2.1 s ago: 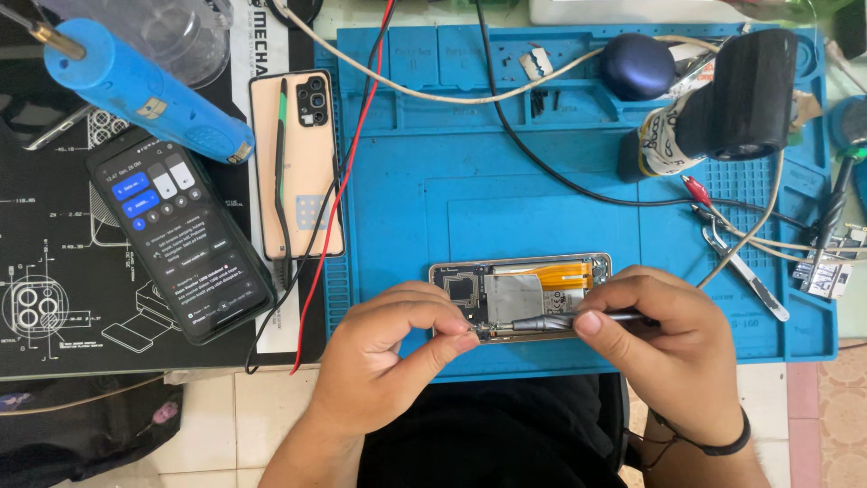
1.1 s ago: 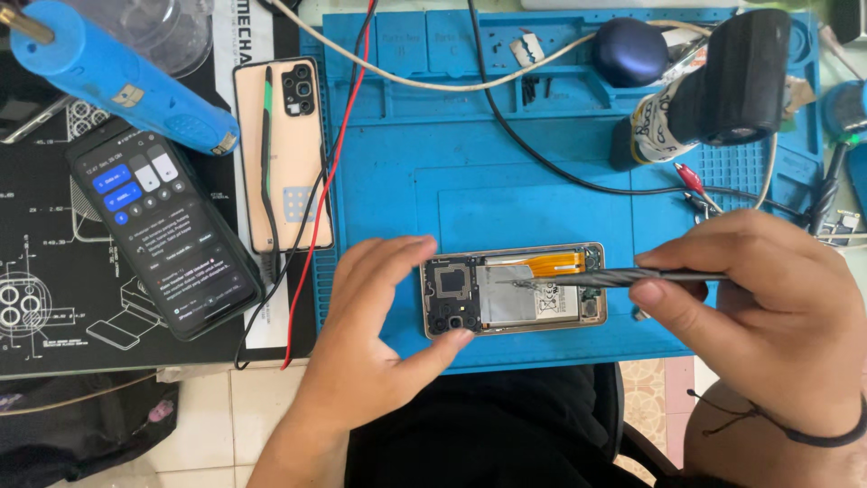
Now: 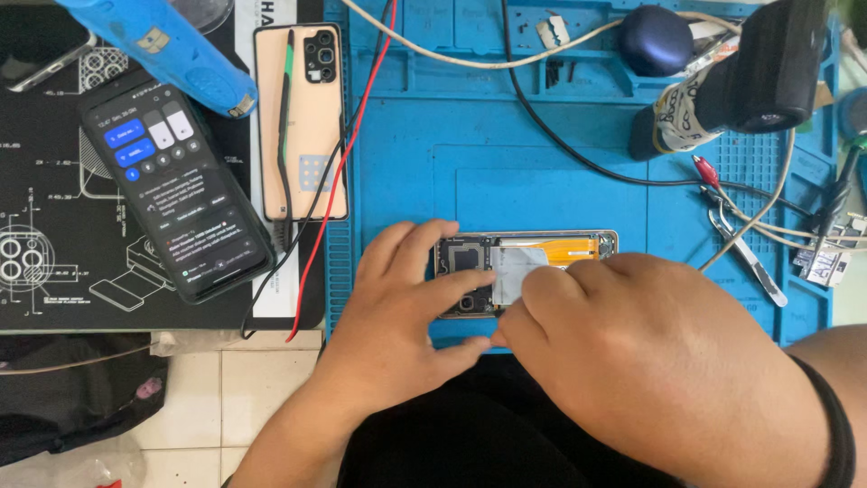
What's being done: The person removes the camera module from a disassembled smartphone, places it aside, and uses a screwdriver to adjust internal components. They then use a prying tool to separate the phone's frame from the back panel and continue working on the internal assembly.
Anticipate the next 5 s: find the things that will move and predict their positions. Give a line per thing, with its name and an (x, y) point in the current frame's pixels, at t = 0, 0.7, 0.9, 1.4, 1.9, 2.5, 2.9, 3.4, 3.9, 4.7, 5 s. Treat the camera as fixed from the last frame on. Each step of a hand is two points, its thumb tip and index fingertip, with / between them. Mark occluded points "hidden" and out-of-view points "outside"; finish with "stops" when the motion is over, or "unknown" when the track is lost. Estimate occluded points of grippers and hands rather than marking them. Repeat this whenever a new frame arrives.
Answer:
gray screwdriver with black cap: hidden hidden hidden hidden hidden hidden (546, 286) (519, 276) (460, 253) (446, 272) (440, 269)
left hand: (484, 343)/(488, 270) (490, 332)/(485, 277) (486, 325)/(486, 276) (481, 321)/(472, 252) (486, 317)/(453, 236) (491, 328)/(450, 237) (490, 325)/(455, 241) (468, 305)/(465, 275) (432, 291)/(433, 268) (411, 310)/(411, 284) (409, 306)/(410, 276)
right hand: (552, 351)/(556, 337) (548, 355)/(559, 334) (534, 354)/(557, 336) (538, 358)/(549, 345) (545, 349)/(554, 335) (564, 350)/(563, 330) (569, 321)/(571, 284) (531, 291)/(524, 249) (676, 307)/(670, 281) (644, 286)/(632, 269) (647, 286)/(633, 263)

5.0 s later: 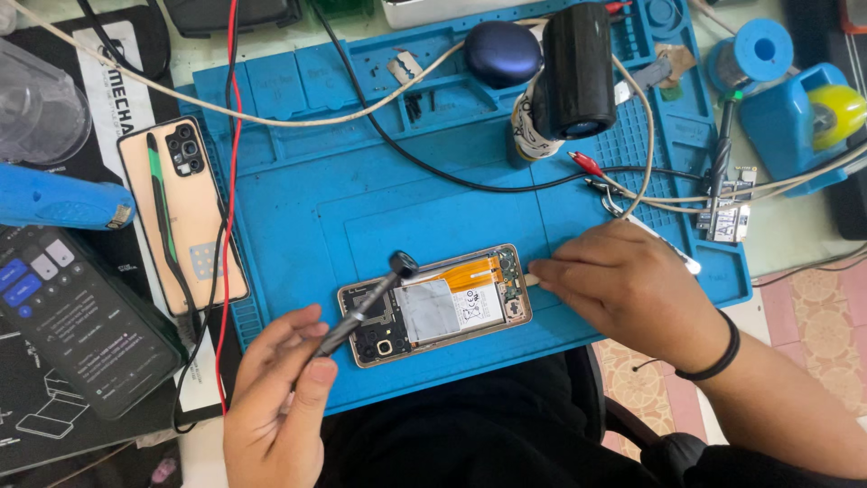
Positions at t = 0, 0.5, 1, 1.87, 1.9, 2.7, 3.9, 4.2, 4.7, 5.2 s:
opened smartphone with gold frame: (435, 305) (436, 304) (435, 304) (466, 295) (472, 288) (479, 305) (465, 328) (467, 322) (497, 295) (494, 294)
gray screwdriver with black cap: (355, 317) (346, 312) (346, 305) (300, 279) (302, 280) (314, 274) (355, 278) stops
white charging cable: (650, 157) (648, 160) (648, 161) (668, 156) stops
left hand: (325, 365)/(327, 331) (314, 356)/(325, 328) (314, 353)/(321, 320) (279, 338)/(301, 310) (282, 338)/(302, 310) (308, 327)/(303, 310) (446, 358)/(432, 325) (447, 348)/(406, 279) (446, 333)/(387, 258) (446, 328)/(404, 260)
right hand: (553, 287)/(533, 269) (539, 294)/(499, 272) (521, 319)/(499, 275) (496, 378)/(441, 256) (511, 377)/(452, 254) (503, 378)/(451, 256) (505, 368)/(467, 298) (505, 349)/(478, 297) (587, 313)/(544, 262) (701, 186)/(736, 152)

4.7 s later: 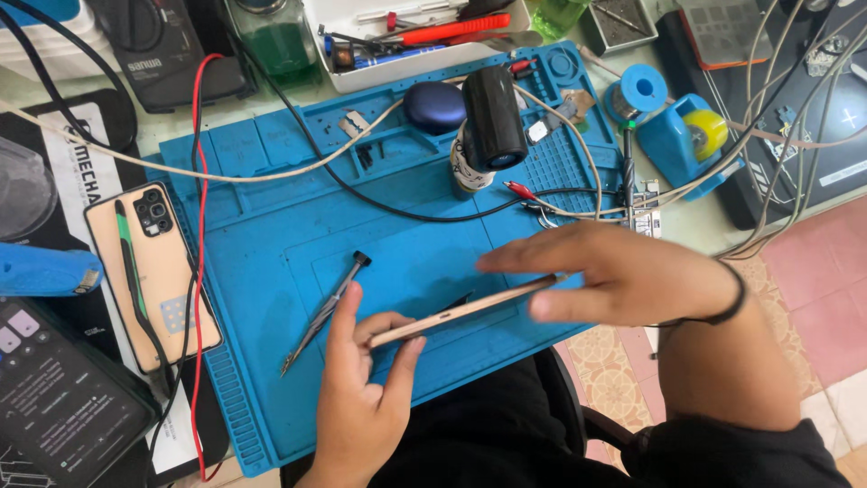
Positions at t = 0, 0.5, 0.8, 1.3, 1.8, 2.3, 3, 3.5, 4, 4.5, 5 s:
dark screwdriver with green cap: (629, 176) (628, 164) (651, 149) (643, 237) (535, 270) (580, 340) (570, 349) (562, 321) (556, 302) (554, 298) (568, 276)
left hand: (419, 349)/(357, 283) (419, 343)/(373, 284) (420, 339)/(372, 280) (423, 338)/(418, 316) (424, 338)/(418, 325) (427, 377)/(433, 356) (430, 377)/(434, 353) (425, 363)/(424, 337) (424, 348)/(418, 328) (425, 346)/(419, 327) (421, 335)/(415, 317)
right hand: (535, 303)/(496, 268) (621, 194)/(643, 164) (653, 178)/(670, 142) (584, 275)/(602, 231) (496, 307)/(499, 265) (510, 350)/(526, 329) (508, 347)/(523, 316) (501, 333)/(512, 306) (499, 321)/(510, 291) (498, 319)/(507, 289) (512, 300)/(516, 269)

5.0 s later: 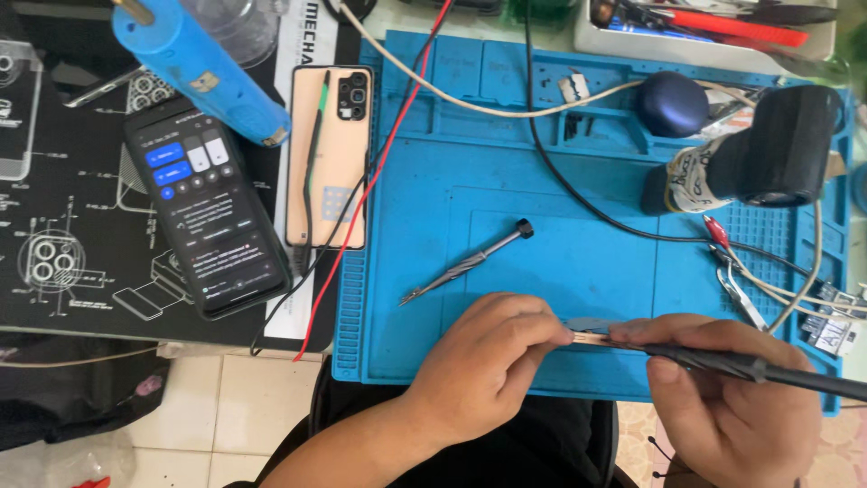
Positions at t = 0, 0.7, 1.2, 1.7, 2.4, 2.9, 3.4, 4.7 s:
dark screwdriver with green cap: (752, 369) (758, 364) (756, 365) (755, 367) (742, 364) (739, 352) (750, 350) (757, 348)
right hand: (660, 358)/(681, 330) (665, 356)/(684, 324) (657, 353)/(673, 343) (659, 354)/(683, 331) (651, 363)/(682, 323) (650, 354)/(684, 315) (654, 345)/(666, 322) (664, 343)/(698, 308)

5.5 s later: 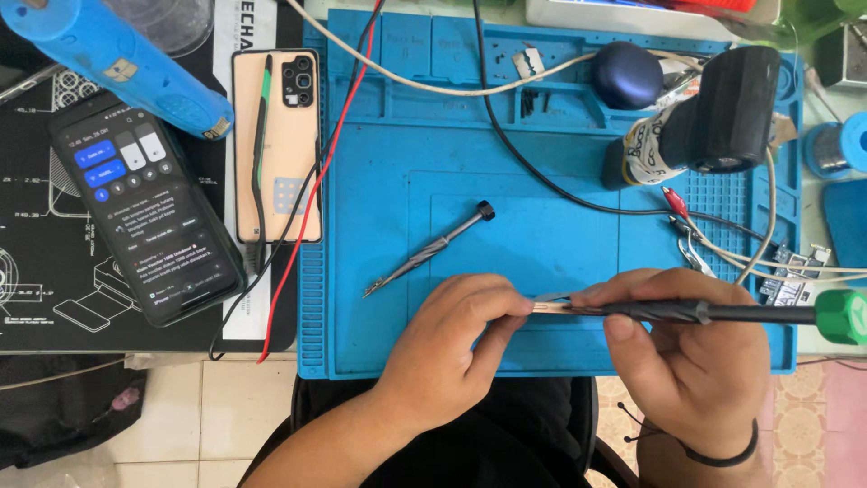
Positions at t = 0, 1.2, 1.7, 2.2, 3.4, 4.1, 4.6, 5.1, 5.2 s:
opened smartphone with gold frame: (558, 305) (561, 307) (562, 305) (560, 305) (576, 325) (578, 322) (566, 319) (563, 306) (561, 305)
dark screwdriver with green cap: (698, 312) (710, 325) (712, 323) (713, 319) (718, 424) (708, 410) (706, 386) (698, 301) (694, 292)
left hand: (517, 324)/(521, 302) (506, 339)/(545, 315) (506, 339)/(549, 315) (515, 329)/(522, 307) (494, 354)/(510, 308) (500, 351)/(508, 305) (511, 342)/(509, 296) (520, 325)/(499, 278) (521, 323)/(500, 277)
right hand: (614, 321)/(643, 283) (624, 330)/(653, 290) (625, 330)/(658, 289) (627, 324)/(663, 283) (628, 383)/(662, 357) (616, 378)/(654, 348) (612, 362)/(646, 337) (612, 314)/(648, 273) (613, 311)/(646, 271)

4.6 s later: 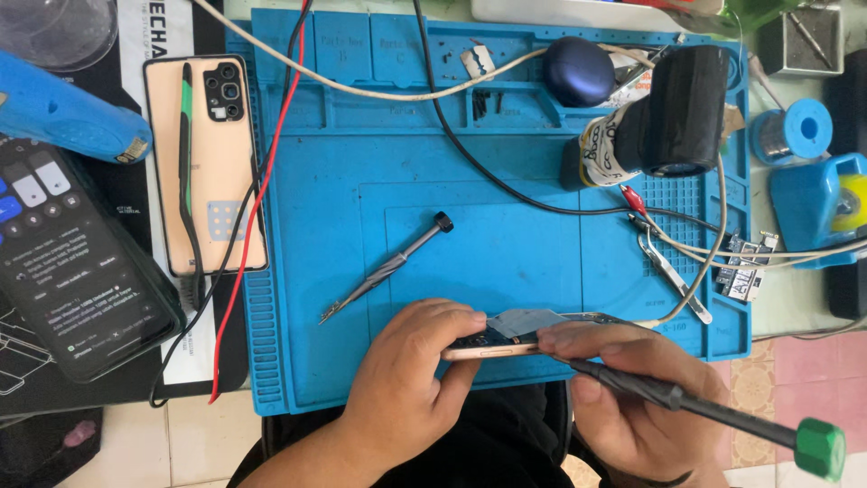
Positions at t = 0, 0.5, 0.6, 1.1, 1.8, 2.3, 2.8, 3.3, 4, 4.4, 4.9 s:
opened smartphone with gold frame: (534, 333) (529, 321) stops
dark screwdriver with green cap: (672, 396) (661, 311) (657, 302) (655, 297) (654, 292) (656, 290) (655, 285) (651, 277) stops
left hand: (480, 358)/(474, 315) (488, 340)/(463, 296) (489, 338)/(464, 295) (490, 339)/(461, 294) (491, 340)/(461, 292) (491, 340)/(462, 294) (491, 339)/(461, 292) (491, 338)/(459, 287) stops
right hand: (581, 376)/(612, 348) (578, 327)/(611, 284) (579, 324)/(609, 282) (575, 317)/(607, 281) (574, 317)/(604, 276) (576, 314)/(604, 277) (576, 311)/(605, 273) (576, 303)/(600, 268) stops

